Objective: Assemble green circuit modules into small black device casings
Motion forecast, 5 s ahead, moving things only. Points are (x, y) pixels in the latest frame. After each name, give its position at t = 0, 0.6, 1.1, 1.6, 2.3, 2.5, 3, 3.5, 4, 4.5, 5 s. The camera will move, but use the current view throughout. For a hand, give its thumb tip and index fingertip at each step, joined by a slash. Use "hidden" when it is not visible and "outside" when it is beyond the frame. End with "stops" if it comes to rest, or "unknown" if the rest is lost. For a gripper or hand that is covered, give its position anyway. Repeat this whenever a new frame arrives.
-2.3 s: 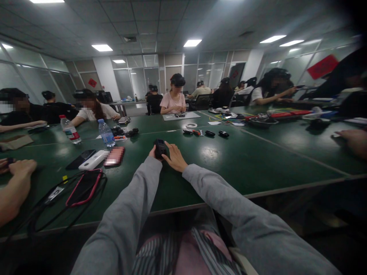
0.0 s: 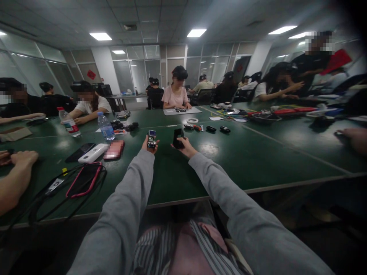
green circuit module: (152, 140) (152, 139) (154, 137) (166, 137) (173, 134) (171, 137) (197, 136) (252, 137) (251, 139) (237, 138) (163, 140)
small black device casing: (178, 138) (173, 146) (166, 148) (166, 148) (166, 148) (166, 148) (193, 144) (244, 142) (243, 142) (231, 144) (156, 149)
left hand: (147, 135)/(156, 136) (146, 135)/(155, 136) (144, 131)/(154, 132) (160, 129)/(165, 129) (150, 132)/(154, 130) (152, 133)/(155, 131) (154, 137)/(156, 137) (155, 140)/(157, 140) (155, 141)/(157, 140) (156, 140)/(156, 140) (160, 139)/(157, 139)
right hand: (178, 138)/(179, 136) (175, 141)/(174, 143) (168, 141)/(170, 130) (164, 144)/(168, 131) (171, 139)/(175, 132) (171, 142)/(174, 136) (195, 141)/(200, 136) (246, 138)/(256, 134) (249, 139)/(254, 135) (234, 142)/(243, 137) (167, 146)/(167, 134)

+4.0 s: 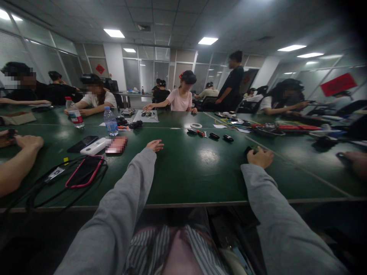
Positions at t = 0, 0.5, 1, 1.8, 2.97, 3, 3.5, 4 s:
green circuit module: (255, 150) (241, 148) (168, 141) (164, 146) (167, 146) stops
small black device casing: (249, 153) (236, 153) (170, 149) (174, 152) (178, 152) (177, 152) (178, 150) (178, 144)
left hand: (160, 141)/(162, 141) (160, 141)/(161, 140) (165, 140)/(161, 139) (164, 139)/(162, 136) (165, 139)/(163, 134) (165, 139)/(163, 134) (162, 136)/(166, 138) (162, 137)/(170, 140)
right hand: (253, 150)/(258, 147) (238, 152)/(247, 148) (171, 147)/(173, 135) (166, 153)/(167, 145) (171, 146)/(169, 145) (171, 146)/(168, 145) (175, 143)/(173, 142) (173, 143)/(174, 140)

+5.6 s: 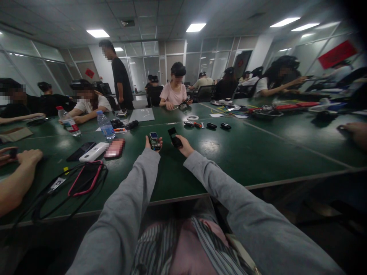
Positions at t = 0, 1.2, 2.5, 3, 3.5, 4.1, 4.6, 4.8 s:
green circuit module: (154, 141) (156, 142) (158, 142) (156, 140) (158, 136) (164, 135) (172, 131) (178, 129)
left hand: (147, 136)/(158, 136) (149, 135)/(161, 135) (150, 134)/(160, 138) (148, 134)/(158, 133) (150, 127)/(157, 128) (157, 126)/(157, 123) (154, 125)/(159, 122) (149, 126)/(153, 124)

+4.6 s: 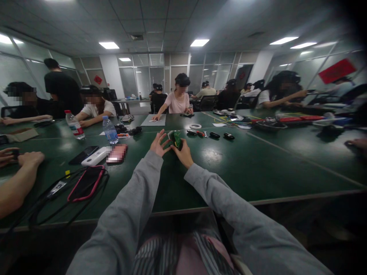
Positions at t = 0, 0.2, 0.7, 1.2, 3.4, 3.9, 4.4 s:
green circuit module: (175, 140) (182, 138) (178, 143) (176, 145) (165, 149) (162, 149) (166, 151)
small black device casing: (174, 151) (174, 151) (174, 151) (174, 151) (166, 158) (171, 158) (174, 158)
left hand: (159, 133)/(164, 130) (153, 134)/(157, 132) (154, 139)/(158, 138) (156, 139)/(160, 140) unknown
right hand: (173, 146)/(178, 140) (178, 142)/(183, 137) (176, 146)/(180, 143) (175, 149)/(179, 145) (166, 152)/(169, 141) (171, 145)/(170, 149) (170, 147)/(168, 149)

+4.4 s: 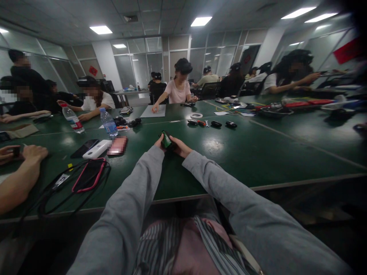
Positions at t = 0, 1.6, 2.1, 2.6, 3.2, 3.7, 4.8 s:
left hand: (163, 134)/(170, 135) (160, 131)/(168, 135) (161, 131)/(169, 135) (161, 131)/(171, 136) (167, 140)/(168, 135) (168, 139)/(167, 135) (164, 134)/(168, 136)
right hand: (170, 137)/(168, 139) (167, 141)/(169, 138) (168, 142)/(168, 138) (167, 141)/(167, 137) (173, 135)/(173, 135) (173, 135)/(176, 135) (170, 139)/(171, 137)

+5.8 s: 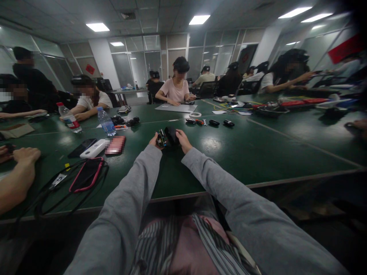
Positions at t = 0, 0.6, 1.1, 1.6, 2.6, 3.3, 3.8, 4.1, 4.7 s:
green circuit module: (161, 139) (161, 139) (160, 139) (158, 138) (154, 136) (154, 137) (152, 133) (160, 132) (176, 127)
small black device casing: (171, 137) (171, 139) (174, 137) (174, 138) (169, 141) (170, 143) (167, 148) stops
left hand: (157, 132)/(162, 133) (156, 133)/(162, 133) (155, 133)/(162, 133) (152, 132)/(162, 132) (150, 128)/(160, 127) (149, 127)/(159, 125) (144, 127)/(153, 127) unknown
right hand: (176, 132)/(175, 131) (174, 134)/(174, 133) (177, 134)/(175, 133) (174, 132)/(174, 132) (170, 139)/(169, 139) (169, 141)/(167, 140) (172, 133)/(169, 127) (161, 142)/(156, 129) (172, 129)/(180, 121)

